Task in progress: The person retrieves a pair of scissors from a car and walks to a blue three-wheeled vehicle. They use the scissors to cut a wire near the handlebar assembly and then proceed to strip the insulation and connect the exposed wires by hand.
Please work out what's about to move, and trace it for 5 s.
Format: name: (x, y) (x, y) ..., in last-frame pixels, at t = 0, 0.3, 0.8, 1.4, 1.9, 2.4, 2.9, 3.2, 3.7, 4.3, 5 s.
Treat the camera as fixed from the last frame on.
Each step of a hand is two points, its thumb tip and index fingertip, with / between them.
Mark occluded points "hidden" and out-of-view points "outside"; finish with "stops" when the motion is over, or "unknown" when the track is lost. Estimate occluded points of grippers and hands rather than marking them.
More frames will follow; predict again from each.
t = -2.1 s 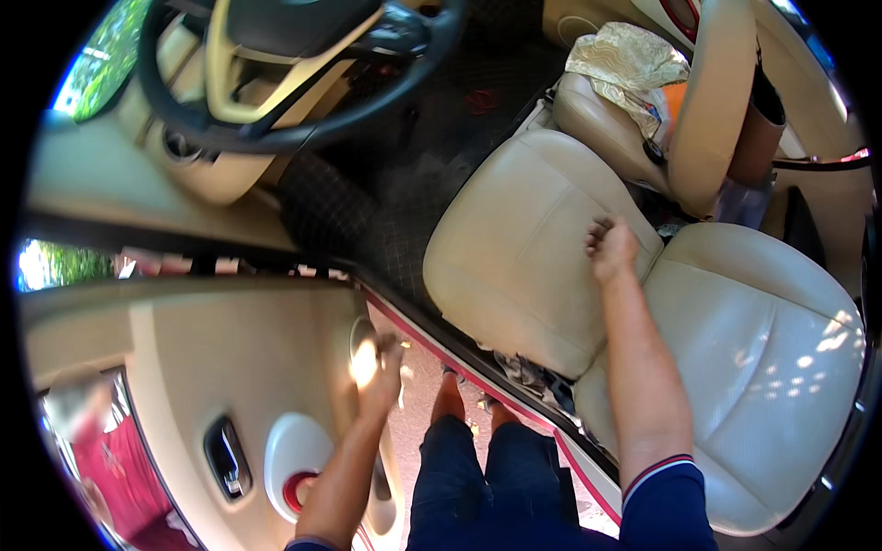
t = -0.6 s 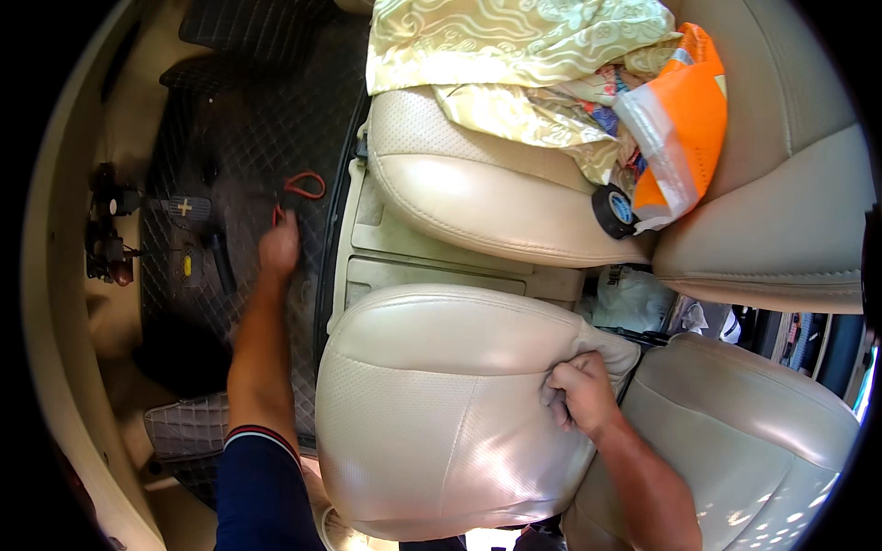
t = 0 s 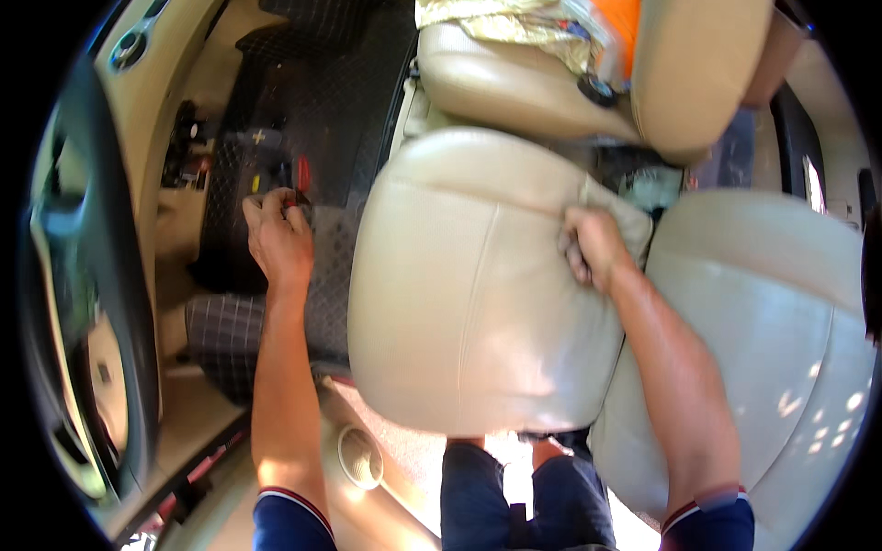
red-handled scissors: (300, 182) outside outside outside outside (744, 522) (770, 493) (727, 495) (746, 518) hidden hidden
car door with beige inner panel: (338, 503) (338, 503) (338, 503) (338, 503) (338, 503) outside outside outside outside hidden hidden
left hand: (288, 205)/(288, 192) outside outside outside outside outside outside outside outside/(632, 544) (812, 452)/(803, 452) (849, 383)/(845, 384)
right hand: (567, 222)/(565, 245) (512, 274)/(515, 264) (549, 548)/outside (660, 540)/(654, 547) (713, 519)/(706, 526) (734, 495)/(729, 494) (748, 484)/(742, 483) (747, 485)/(742, 491) (742, 499)/(735, 502) (805, 479)/(803, 482) (838, 390)/(836, 385)

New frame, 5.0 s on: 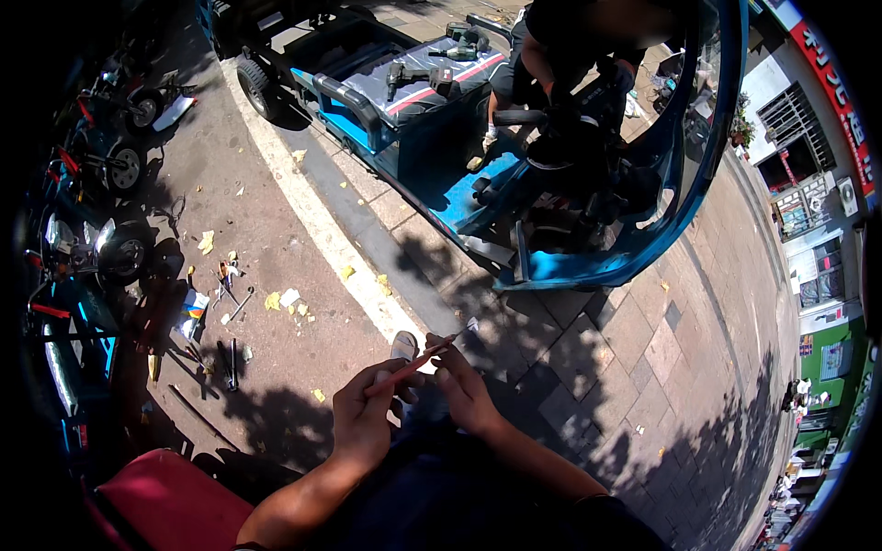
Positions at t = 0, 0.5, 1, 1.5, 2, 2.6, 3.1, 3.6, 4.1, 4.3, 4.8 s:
red-handled scissors: (411, 366) (414, 198) (444, 197) (498, 266) (596, 230) (621, 182) (626, 179) (625, 196) (620, 210) stops
thin black electrical wire: hidden hidden hidden hidden hidden hidden hidden (620, 161) (625, 192) stops
left hand: (389, 372)/(406, 363) (389, 218)/(396, 197) (408, 161)/(422, 161) (475, 130)/(482, 135) (536, 124)/(538, 130) (591, 133)/(592, 139) (594, 137)/(595, 142) (620, 155)/(621, 161) (628, 187)/(626, 194) stops
right hand: (436, 373)/(437, 339) (404, 216)/(405, 210) (423, 191)/(429, 207) (497, 258)/(488, 264) (582, 214)/(584, 232) (618, 184)/(630, 190) (625, 186)/(634, 193) (617, 191)/(624, 204) (611, 200)/(614, 217) (612, 197)/(614, 216) (611, 194)/(604, 211)

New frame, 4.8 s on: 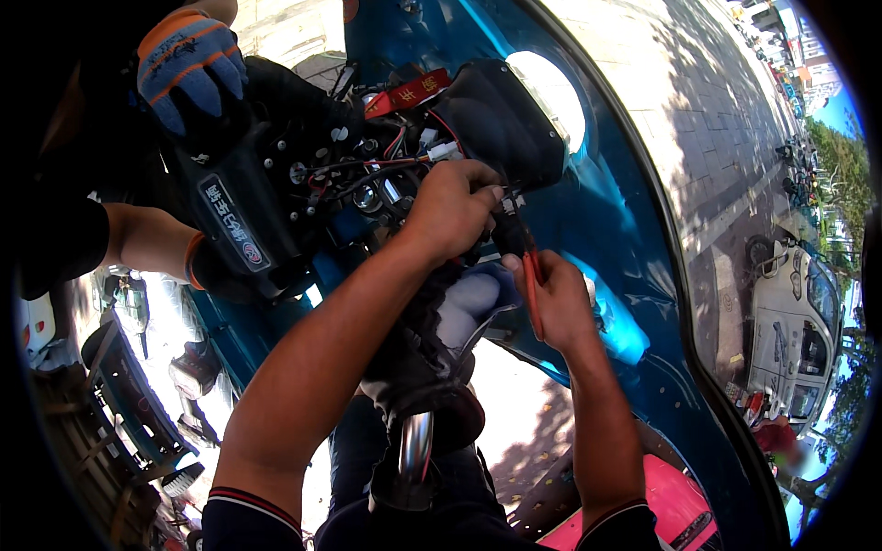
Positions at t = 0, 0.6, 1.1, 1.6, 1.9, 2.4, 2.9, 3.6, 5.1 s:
red-handled scissors: (529, 259) (529, 257) (524, 250) (525, 250) (526, 247) (522, 245) (528, 245) (541, 261) (512, 251)
left hand: (498, 193)/(498, 191) (493, 194)/(498, 190) (496, 185)/(498, 187) (498, 185)/(500, 185) (499, 184)/(501, 185) (497, 184)/(503, 190) (496, 186)/(503, 191) (498, 189)/(506, 192) (490, 176)/(492, 180)
right hand: (503, 256)/(525, 289) (506, 254)/(524, 287) (502, 259)/(535, 271) (500, 253)/(534, 275) (503, 254)/(539, 269) (500, 257)/(535, 272) (522, 234)/(524, 287) (544, 222)/(524, 282) (498, 250)/(502, 294)

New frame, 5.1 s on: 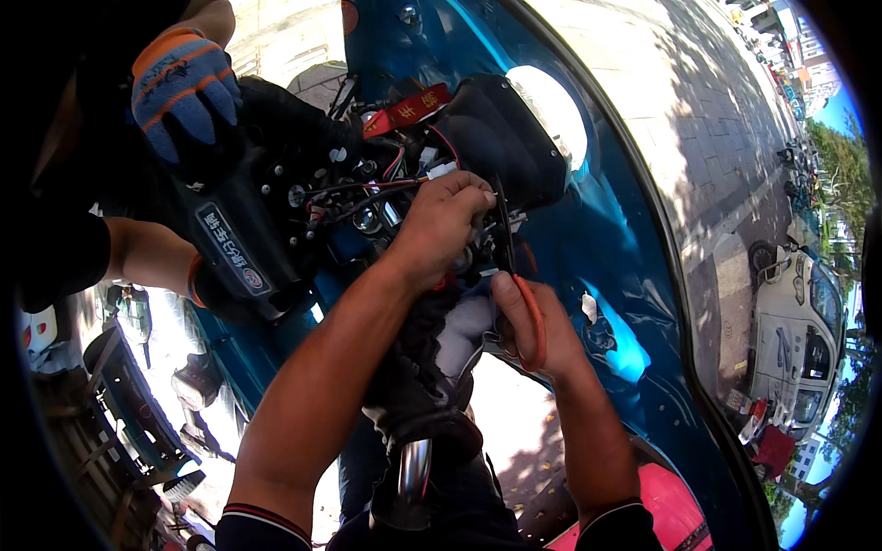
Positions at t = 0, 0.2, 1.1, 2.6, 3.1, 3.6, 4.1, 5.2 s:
red-handled scissors: (513, 273) (514, 273) (550, 294) (213, 435) (205, 440) hidden hidden hidden
thin black electrical wire: (493, 197) (493, 194) (493, 220) hidden hidden hidden (488, 205) (458, 185)
left hand: (491, 196)/(493, 200) (486, 195)/(487, 199) (479, 209)/(487, 193) (201, 427)/(204, 431) (188, 429)/(177, 429) (343, 334)/(341, 308) (446, 201)/(458, 181) (437, 191)/(436, 185)
right hand: (498, 273)/(502, 315) (513, 259)/(501, 313) (579, 278)/(517, 323) (557, 312)/(556, 295) (484, 209)/(488, 189) (445, 191)/(444, 175) (505, 196)/(502, 193) (467, 195)/(464, 188)

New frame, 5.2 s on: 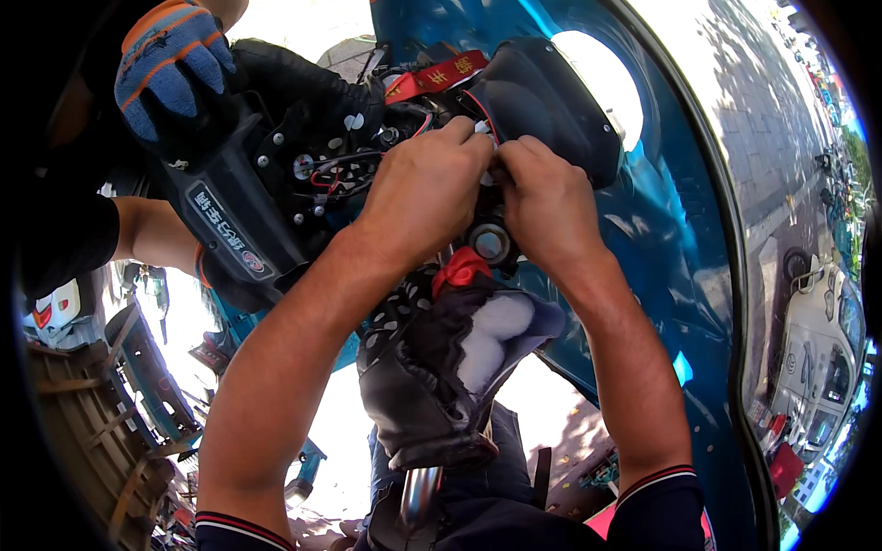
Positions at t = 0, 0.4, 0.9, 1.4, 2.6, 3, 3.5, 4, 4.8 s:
thin black electrical wire: (495, 160) (494, 158) (503, 158) (513, 165) (524, 174) (529, 170) (524, 170) (535, 177) (535, 175)
left hand: (470, 165)/(469, 158) (470, 170)/(470, 161) (490, 165)/(476, 151) (498, 170)/(502, 154) (505, 174)/(506, 162) (507, 173)/(506, 161) (509, 175)/(509, 160) (509, 178)/(510, 170) (508, 180)/(509, 169)
right hand: (506, 172)/(502, 163) (505, 174)/(503, 169) (512, 166)/(513, 155) (521, 176)/(520, 163) (540, 184)/(538, 173) (539, 179)/(541, 162) (542, 170)/(539, 168) (561, 186)/(554, 183) (564, 172)/(556, 175)

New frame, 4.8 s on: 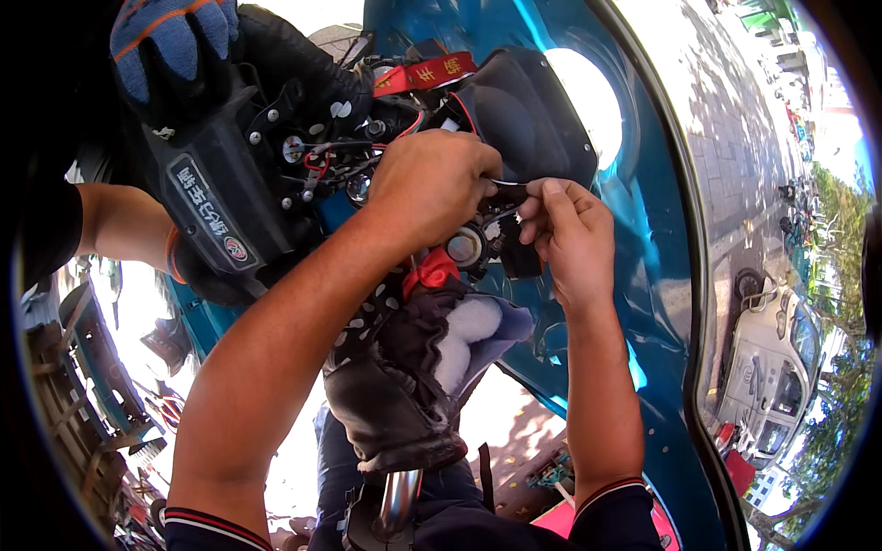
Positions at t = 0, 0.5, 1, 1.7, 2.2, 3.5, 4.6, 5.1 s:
right hand: (538, 183)/(529, 185) (515, 181)/(509, 207) (522, 193)/(524, 173) (520, 174)/(511, 196) (523, 188)/(522, 164) (522, 191)/(519, 181) (512, 193)/(511, 184) (505, 194)/(506, 182)

